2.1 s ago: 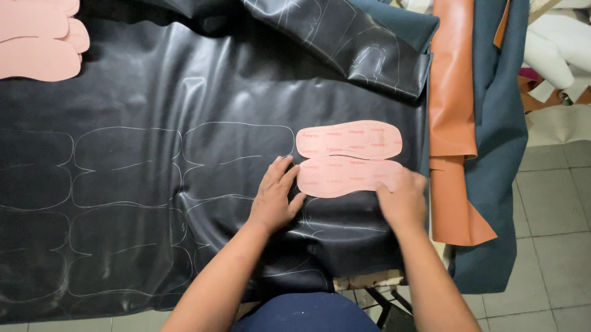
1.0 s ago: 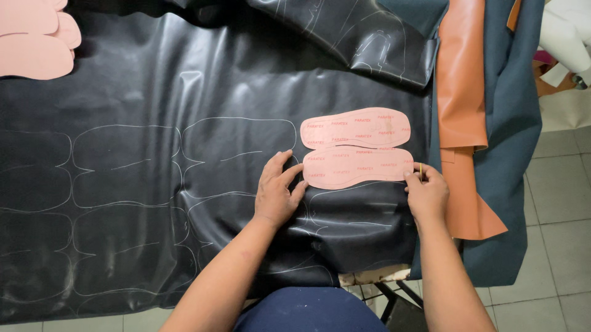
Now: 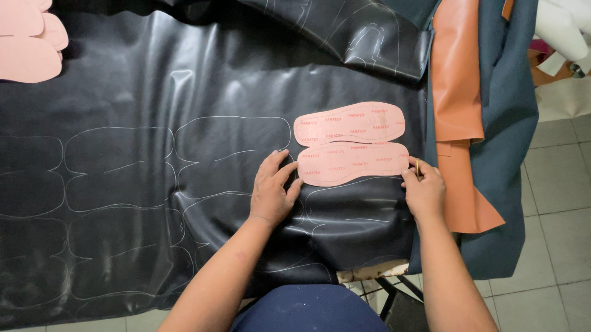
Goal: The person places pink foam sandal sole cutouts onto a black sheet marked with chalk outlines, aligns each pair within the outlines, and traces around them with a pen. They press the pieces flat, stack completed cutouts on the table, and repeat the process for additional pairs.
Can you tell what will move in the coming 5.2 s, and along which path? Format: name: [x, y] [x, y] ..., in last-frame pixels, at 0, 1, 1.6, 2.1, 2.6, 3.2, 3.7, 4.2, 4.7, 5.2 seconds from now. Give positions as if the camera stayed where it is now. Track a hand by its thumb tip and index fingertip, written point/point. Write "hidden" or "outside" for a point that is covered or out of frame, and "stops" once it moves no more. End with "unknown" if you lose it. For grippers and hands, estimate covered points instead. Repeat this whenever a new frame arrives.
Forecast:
thin yellow pen: [417, 167] [411, 150] [300, 164] [317, 133] [297, 103] [402, 90] [401, 126] [414, 161] [323, 169] [395, 151]
left hand: [301, 181]/[296, 164] [344, 190]/[345, 169] [355, 201]/[361, 184] [349, 191]/[349, 172] [347, 185]/[350, 168] [351, 169]/[367, 148] [355, 171]/[374, 148] [347, 165]/[358, 157] [356, 145]/[347, 153] [338, 168]/[342, 164]
right hand: [405, 170]/[409, 159] [405, 153]/[404, 159] [295, 161]/[299, 163] [314, 135]/[315, 135] [297, 101]/[298, 103] [399, 87]/[399, 88] [401, 125]/[397, 127] [409, 160]/[409, 158] [323, 177]/[320, 170] [381, 149]/[378, 150]

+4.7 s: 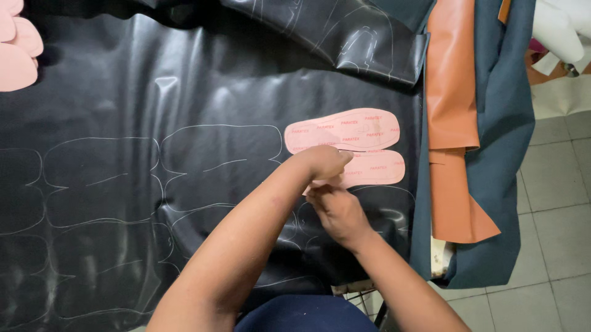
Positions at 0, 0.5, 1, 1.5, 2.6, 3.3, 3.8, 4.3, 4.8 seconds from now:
pink double-sole template with red print and tape patch: [344, 148] [344, 148] [344, 148] [344, 148] [205, 216] [205, 213] [203, 212] [203, 212] [197, 215]
thin yellow pen: [314, 191] [389, 172] [339, 150] [406, 150] [431, 142] [424, 142] [432, 178] [432, 182] [402, 185]
left hand: [349, 162]/[340, 168] [330, 187]/[335, 181] [324, 203]/[338, 179] [328, 203]/[335, 185] [166, 256]/[155, 254] [169, 253]/[155, 252] [168, 252]/[155, 253] [168, 252]/[153, 254] [155, 257]/[148, 260]
right hand: [314, 199]/[311, 192] [374, 170]/[372, 170] [342, 147]/[338, 146] [403, 149]/[392, 155] [424, 136]/[418, 133] [417, 138]/[410, 136] [425, 170]/[419, 169] [423, 173]/[416, 172] [388, 179]/[385, 178]

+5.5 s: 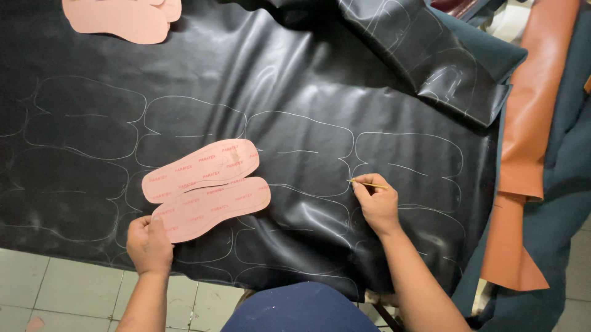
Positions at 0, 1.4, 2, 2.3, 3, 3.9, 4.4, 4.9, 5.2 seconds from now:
pink double-sole template with red print and tape patch: [206, 189] [205, 186] [81, 160] [73, 158] [80, 149] [87, 150] [79, 158] outside outside
thin yellow pen: [368, 184] [366, 149] [245, 125] [236, 122] [240, 117] [232, 151] [253, 141] [106, 154] [106, 138]
left hand: [156, 217]/[155, 221] [156, 213]/[164, 213] [55, 204]/[59, 209] [44, 201]/[49, 204] [56, 193]/[52, 198] [63, 194]/[58, 200] [49, 202]/[58, 204] outside outside
right hand: [356, 183]/[355, 180] [352, 146]/[353, 147] [231, 126]/[233, 124] [224, 124]/[226, 123] [228, 119]/[229, 118] [222, 155]/[220, 150] [240, 143]/[241, 141] [97, 153]/[101, 150] [95, 138]/[102, 135]

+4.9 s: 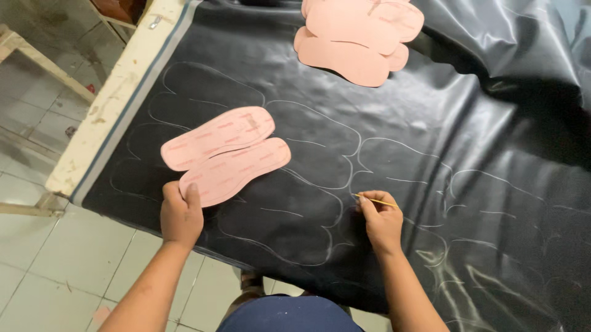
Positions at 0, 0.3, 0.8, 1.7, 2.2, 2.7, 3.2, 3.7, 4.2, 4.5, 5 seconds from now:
pink double-sole template with red print and tape patch: [226, 155] [228, 153] [231, 150] [232, 150] [231, 147] [160, 145] [159, 144] [156, 144] [155, 143] [152, 141] [159, 149]
thin yellow pen: [374, 200] [371, 184] [371, 181] [379, 143] [362, 135] [270, 94] [268, 94] [256, 123] [253, 121] [267, 137] [393, 310]
black leather sheet with traced outlines: [369, 161] [369, 161] [369, 161] [369, 161] [369, 161] [369, 161] [369, 161] [369, 161] [369, 161] [369, 161] [330, 150]
left hand: [194, 185]/[184, 185] [195, 182]/[183, 183] [197, 182]/[184, 180] [199, 179]/[185, 180] [193, 174]/[186, 175] [107, 156]/[102, 157] [105, 155]/[100, 158] [103, 156]/[98, 159] [102, 156]/[97, 158] [98, 155]/[94, 157] [108, 166]/[99, 162]
right hand: [364, 198]/[364, 194] [357, 181]/[360, 178] [359, 179]/[359, 176] [367, 139]/[368, 139] [347, 131]/[350, 130] [259, 93]/[262, 90] [259, 95]/[259, 91] [245, 123]/[248, 120] [242, 122]/[242, 119] [268, 128]/[257, 132] [377, 292]/[389, 298]

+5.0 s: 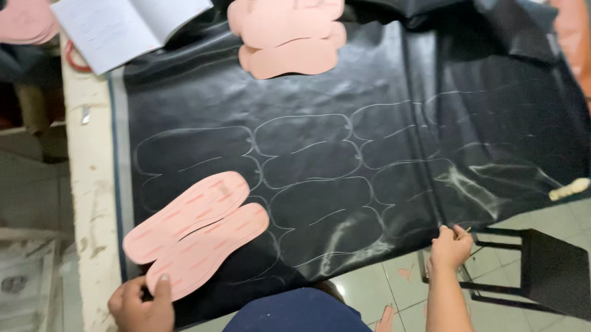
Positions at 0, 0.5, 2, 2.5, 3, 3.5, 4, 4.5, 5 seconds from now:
pink double-sole template with red print and tape patch: [196, 233] [189, 242] [213, 268] [224, 284] [223, 291] [300, 178] [372, 124] outside outside
thin yellow pen: [464, 231] [502, 230] hidden hidden hidden hidden hidden [450, 62] [437, 71]
black leather sheet with traced outlines: [337, 143] [332, 144] [355, 145] [357, 142] [358, 138] [421, 95] stops
pink double-sole template, printed on one side: [290, 41] [290, 41] [290, 41] [290, 41] [290, 41] [290, 41] [290, 41] [290, 41] [352, 113]
left hand: [166, 281]/[150, 284] [152, 277]/[141, 286] [169, 319]/[160, 314] outside outside [230, 210]/[232, 208] [264, 174]/[262, 169] [254, 188]/[252, 186] [273, 186]/[268, 181]
right hand: [444, 226]/[454, 226] [500, 223]/[489, 229] [498, 223]/[495, 237] unknown

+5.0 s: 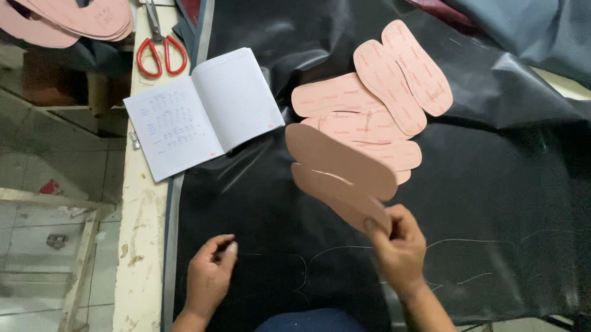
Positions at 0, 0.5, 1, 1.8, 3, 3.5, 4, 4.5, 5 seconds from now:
thin yellow pen: [449, 147] [436, 150] [425, 152] [401, 194] [383, 197] [349, 203] [403, 217] [306, 100] [304, 42]
pink double-sole template, printed on one side: [342, 178] [270, 207] [262, 208] [350, 66] [371, 55] stops
pink double-sole template, printed on one side: [374, 143] [374, 143] [370, 139] [344, 145] [278, 210] [279, 213] [336, 214] [326, 213] [326, 213]
open white notebook: [204, 113] [204, 113] [204, 113] [204, 113] [204, 113] [204, 113] [204, 113] [208, 90] [224, 14]
left hand: [239, 247]/[237, 236] [265, 250]/[263, 227] [252, 251]/[251, 230] [301, 181]/[280, 158] [212, 207]/[210, 189] [229, 216]/[221, 195] [245, 168]/[236, 153] [233, 166]/[211, 144] [244, 180]/[232, 152]
right hand: [369, 225]/[373, 223] [349, 206]/[361, 182] [400, 158]/[412, 152] [393, 184]/[375, 181] [364, 217]/[352, 198] [329, 216]/[336, 211] [388, 214]/[393, 217] [288, 103]/[296, 102] [292, 37]/[301, 34]

